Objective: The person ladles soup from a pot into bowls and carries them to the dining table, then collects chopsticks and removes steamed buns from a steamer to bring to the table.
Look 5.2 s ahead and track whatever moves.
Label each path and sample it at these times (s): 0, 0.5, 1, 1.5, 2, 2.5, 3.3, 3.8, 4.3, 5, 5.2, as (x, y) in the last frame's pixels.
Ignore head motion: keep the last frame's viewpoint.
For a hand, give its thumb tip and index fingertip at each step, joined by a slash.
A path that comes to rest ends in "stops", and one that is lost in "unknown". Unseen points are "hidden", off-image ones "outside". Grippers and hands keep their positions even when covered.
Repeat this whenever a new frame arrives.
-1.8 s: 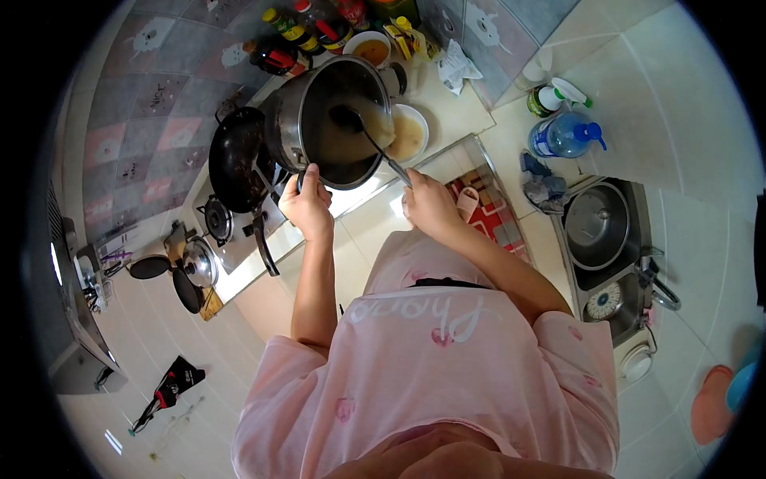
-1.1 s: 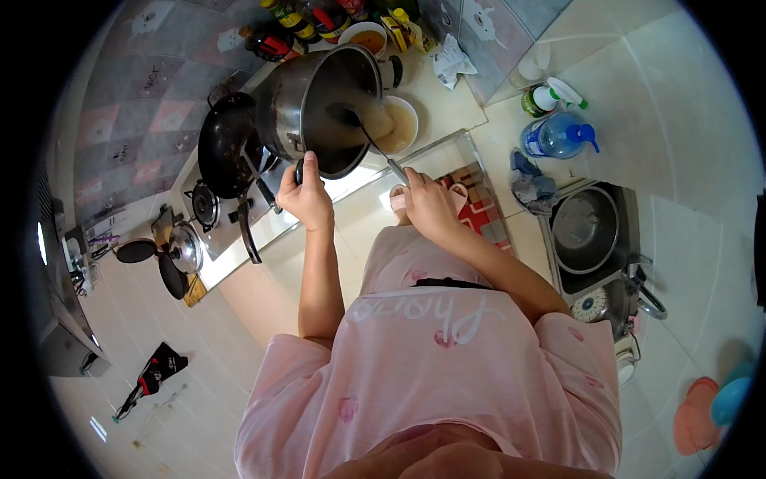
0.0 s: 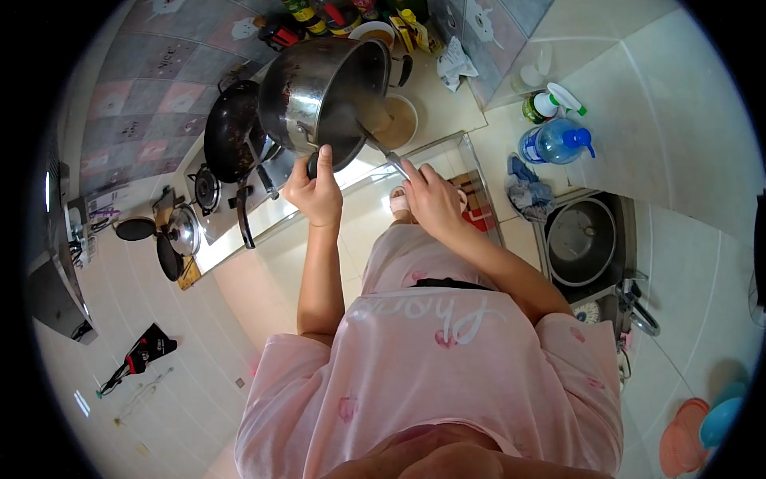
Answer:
stainless steel pot: (323, 102) (334, 96) (333, 100) (330, 96) (323, 100) (307, 92) (174, 360) (180, 328) (165, 215) (173, 210) (170, 207)
black ladle with metal handle: (378, 144) (365, 119) (403, 143) (379, 129) (430, 141) (417, 159) (215, 283) (218, 265) (186, 172) (169, 197) (169, 197)
left hand: (325, 148)/(319, 155) (339, 152)/(328, 160) (334, 146)/(325, 157) (328, 144)/(320, 156) (314, 140)/(309, 157) (280, 128)/(290, 141) (162, 386)/(176, 392) (149, 367)/(160, 374) (142, 244)/(145, 246) (163, 217)/(165, 216) (163, 230)/(165, 225)
right hand: (406, 185)/(408, 163) (404, 158)/(393, 134) (455, 199)/(448, 176) (430, 176)/(419, 153) (463, 201)/(463, 183) (463, 221)/(454, 208) (219, 322)/(216, 317) (181, 261)/(184, 257) (153, 173)/(169, 162) (155, 206)/(148, 194) (123, 305)/(114, 306)

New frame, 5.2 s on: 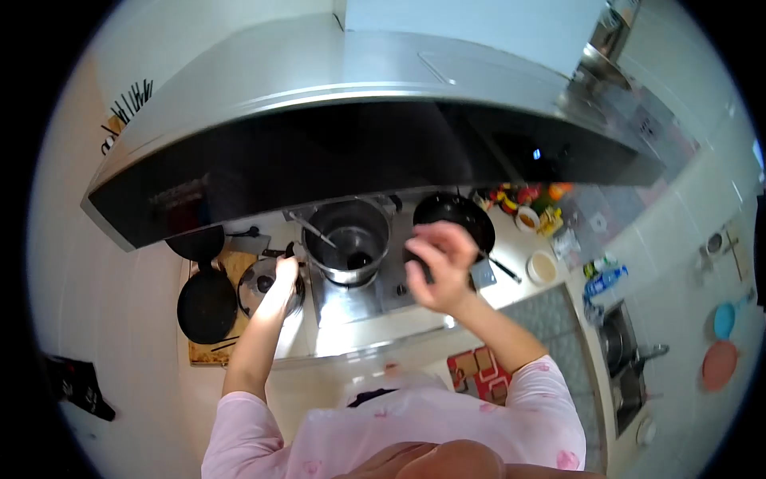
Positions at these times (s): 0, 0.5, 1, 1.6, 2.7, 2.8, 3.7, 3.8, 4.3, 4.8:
bunch of black chopsticks: hidden hidden (93, 155) (87, 138) (76, 205) (95, 204) (159, 232) (150, 213) (152, 231) (150, 234)
left hand: (298, 259)/(296, 257) (277, 374)/(284, 374) (133, 229)/(126, 209) (91, 135)/(96, 133) (71, 184)/(73, 187) (82, 192)/(84, 194) (74, 111)/(79, 117) (61, 134)/(68, 136) (131, 105)/(123, 100) (89, 131)/(93, 128)
right hand: (418, 259)/(412, 240) (392, 305)/(393, 307) (238, 337)/(246, 342) (162, 286)/(165, 267) (96, 208)/(103, 185) (95, 212)/(98, 195) (146, 214)/(146, 232) (136, 197)/(139, 198) (144, 209)/(144, 232) (135, 222)/(135, 231)

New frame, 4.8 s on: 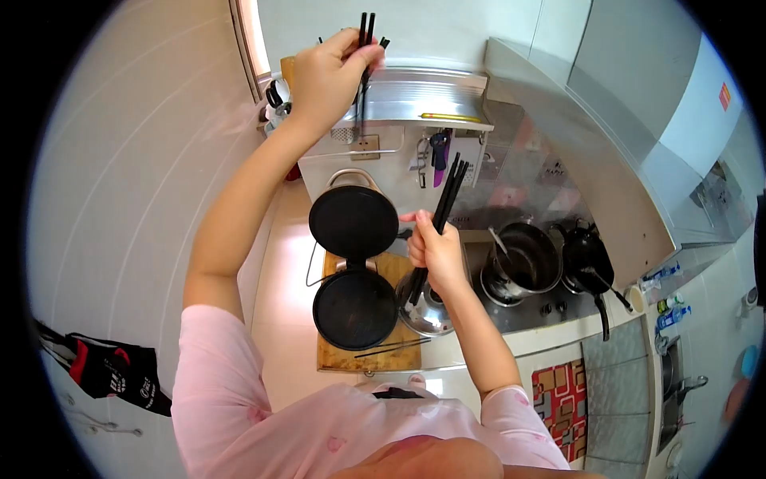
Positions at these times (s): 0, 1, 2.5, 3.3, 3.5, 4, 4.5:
bunch of black chopsticks: (436, 231) (437, 395) (449, 361) (453, 344) (459, 365) (454, 391) (452, 382)
steel lid with black knob: (429, 302) (429, 302) (445, 254) (442, 246) (437, 245) (430, 265) (434, 266)
perforated metal steamer tray: hidden hidden (429, 302) (436, 301) (441, 316) (437, 335) (433, 328)
white steamed bun: hidden hidden (422, 293) (422, 293) (431, 310) (427, 328) (421, 320)
white steamed bun: hidden hidden (441, 287) (441, 287) (448, 298) (447, 315) (442, 308)
left hand: (375, 52)/(375, 54) (438, 319)/(433, 300) (458, 233)/(444, 241) (456, 224)/(442, 232) (453, 224)/(440, 231) (449, 250)/(436, 249) (425, 341)/(424, 309)
right hand: (419, 212)/(404, 222) (441, 372)/(435, 390) (445, 345)/(441, 345) (451, 328)/(452, 332) (458, 347)/(457, 351) (454, 374)/(452, 375) (450, 365)/(449, 367)

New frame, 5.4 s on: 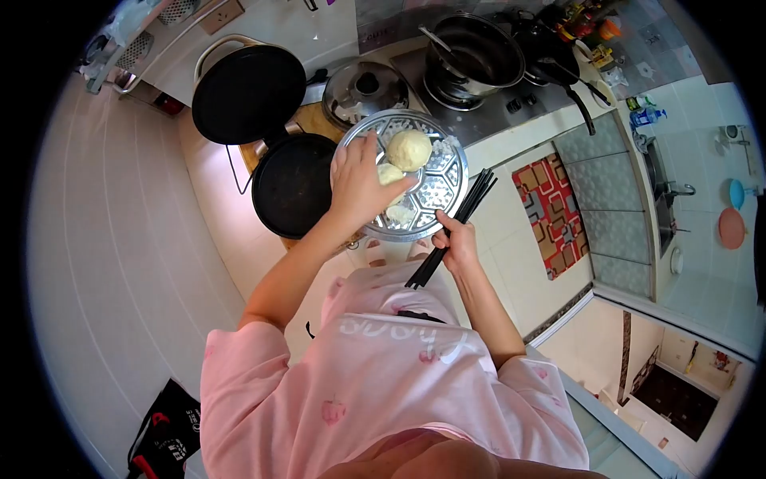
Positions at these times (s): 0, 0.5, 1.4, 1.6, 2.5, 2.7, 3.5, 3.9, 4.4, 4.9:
bunch of black chopsticks: (452, 229) (451, 231) (457, 223) (455, 223) (444, 204) (444, 202) (623, 349) (631, 360) (649, 371) (648, 397)
perforated metal steamer tray: (400, 175) (401, 181) (413, 172) (417, 173) (406, 161) (410, 160) (642, 318) hidden hidden hidden
white steamed bun: (385, 183) (385, 197) (377, 182) (392, 178) (315, 190) (337, 195) (649, 323) (671, 352) (684, 382) (675, 408)
white steamed bun: (409, 150) (410, 154) (399, 175) (416, 192) (353, 187) (384, 196) (650, 346) (668, 367) (684, 389) (676, 413)
left hand: (409, 181)/(377, 136) (416, 165)/(403, 139) (401, 182)/(392, 162) (421, 201)/(407, 178) (289, 187)/(329, 170) (315, 187)/(363, 176) (646, 302)/(645, 320) (668, 330)/(661, 347) (676, 368)/(667, 381) (668, 399)/(662, 408)
right hand: (438, 211)/(441, 219) (437, 214)/(439, 222) (442, 209)/(445, 217) (440, 208)/(444, 216) (435, 186)/(439, 192) (432, 183)/(437, 195) (629, 342)/(628, 328) (638, 355)/(638, 350) (653, 366)/(651, 365) (650, 393)/(649, 393)

